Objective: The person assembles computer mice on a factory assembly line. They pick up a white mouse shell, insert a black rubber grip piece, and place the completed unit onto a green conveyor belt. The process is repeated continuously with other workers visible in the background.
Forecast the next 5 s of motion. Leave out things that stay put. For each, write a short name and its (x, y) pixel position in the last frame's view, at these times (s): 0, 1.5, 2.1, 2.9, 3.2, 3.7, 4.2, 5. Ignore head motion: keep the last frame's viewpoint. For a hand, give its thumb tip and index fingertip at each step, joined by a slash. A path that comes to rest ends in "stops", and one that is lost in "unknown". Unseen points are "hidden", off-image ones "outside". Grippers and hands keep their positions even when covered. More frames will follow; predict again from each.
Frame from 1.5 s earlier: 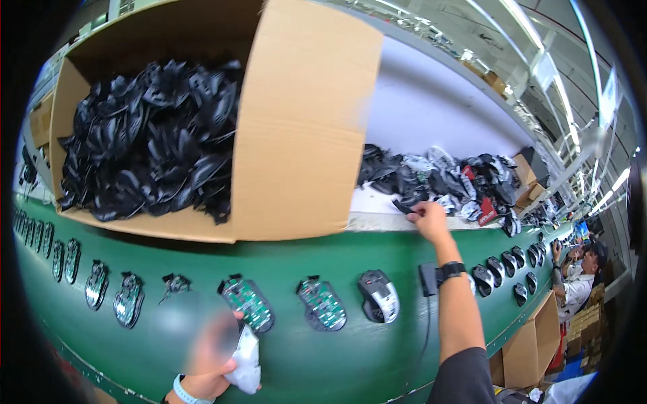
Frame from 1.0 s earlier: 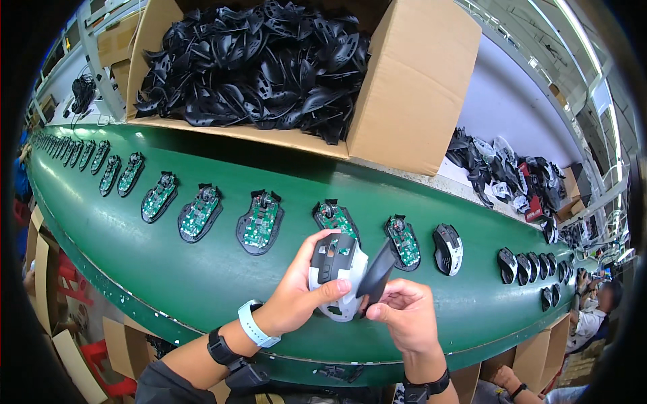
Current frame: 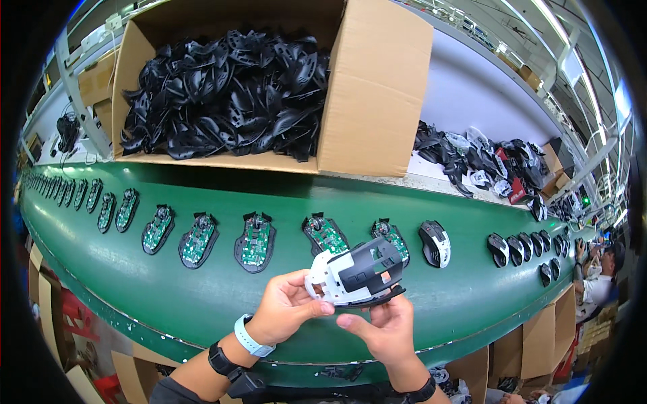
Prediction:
white and grey mouse shell: (354, 273) (249, 242) (244, 246) (269, 281) (236, 273) (295, 321) (364, 362) (429, 240)
curved black grip piece: hidden hidden (261, 110) (289, 292) hidden hidden hidden hidden
left hand: (331, 308)/(335, 275) (223, 230)/(259, 228) (238, 245)/(228, 209) (289, 316)/(266, 249) (243, 283)/(243, 255) (300, 352)/(305, 328) (329, 384)/(336, 348) (281, 289)/(271, 286)
right hand: (338, 317)/(353, 289) (254, 131)/(260, 116) (255, 109)/(262, 103) (293, 282)/(294, 265) (254, 294)/(255, 273) (314, 365)/(326, 328) (362, 392)/(376, 342) (429, 249)/(434, 226)

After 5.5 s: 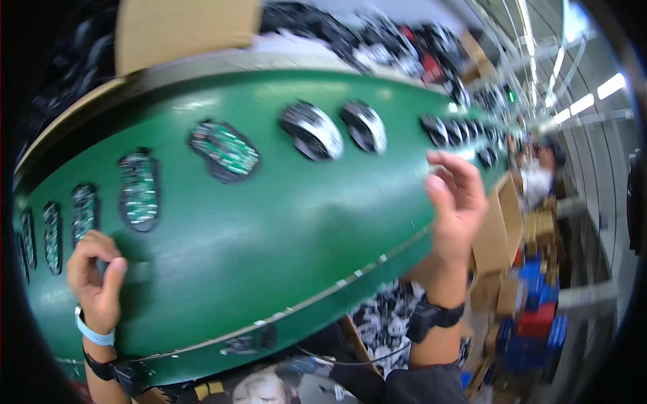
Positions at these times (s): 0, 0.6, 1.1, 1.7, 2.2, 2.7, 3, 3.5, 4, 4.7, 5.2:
white and grey mouse shell: hidden hidden (324, 275) (176, 216) (188, 231) (183, 236) (188, 247) (207, 300) (106, 233) (112, 239) (127, 248)
black side grip strip: hidden hidden hidden (383, 65) (244, 266) (209, 238) (224, 259) hidden hidden hidden hidden
curved black grip piece: hidden hidden hidden hidden hidden hidden hidden hidden (89, 71) (101, 185) (131, 214)
left hand: (118, 259)/(109, 260) (110, 295)/(110, 303) (308, 266)/(285, 213) (133, 185)/(157, 157) (153, 184)/(193, 159) (150, 187)/(194, 164) (165, 197)/(217, 202) (181, 254)/(242, 260) (78, 214)/(95, 176) (102, 226)/(96, 201) (117, 224)/(114, 204)
right hand: (424, 182)/(436, 159) (395, 286)/(397, 281) (350, 301)/(382, 287) (375, 69)/(379, 63) (235, 298)/(238, 248) (214, 291)/(185, 206) (218, 302)/(161, 168) (238, 337)/(165, 241) (100, 63)/(96, 60) (121, 214)/(113, 174) (152, 251)/(140, 227)

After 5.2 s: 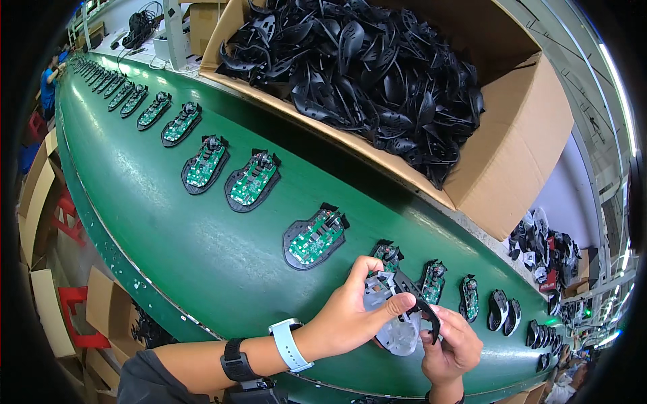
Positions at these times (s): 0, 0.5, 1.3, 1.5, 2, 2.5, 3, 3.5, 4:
white and grey mouse shell: (390, 314) (387, 312) (421, 361) (432, 375) (432, 378) (414, 371) outside outside (448, 380)
curved black grip piece: (421, 303) (407, 313) (411, 376) (420, 389) (417, 401) outside outside outside hidden
left hand: (408, 301)/(389, 273) (400, 294)/(382, 280) (399, 377)/(419, 352) (412, 387)/(429, 362) (409, 391)/(425, 372) (390, 377)/(422, 357) outside/(425, 394) outside/(418, 390) (433, 403)/(464, 346)
right hand: (418, 331)/(435, 320) (419, 338)/(417, 332) (407, 387)/(424, 347) (415, 400)/(440, 360) (413, 395)/(440, 363) (399, 383)/(430, 358) outside/(448, 388) outside/(435, 399) outside/(462, 371)

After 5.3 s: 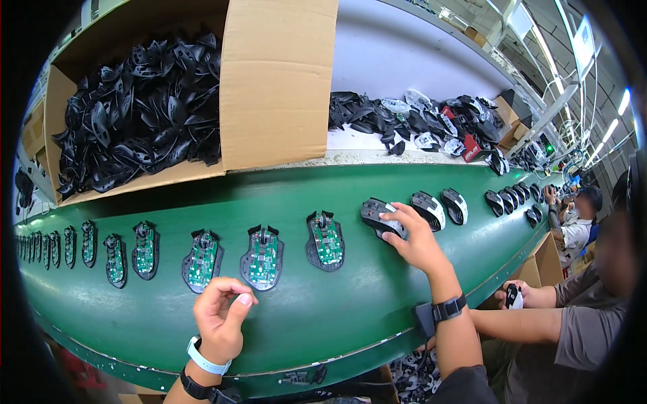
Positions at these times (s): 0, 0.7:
white and grey mouse shell: (384, 218) (399, 220)
left hand: (247, 297)/(245, 291) (263, 290)/(259, 292)
right hand: (387, 236)/(384, 216) (429, 357)/(430, 356)

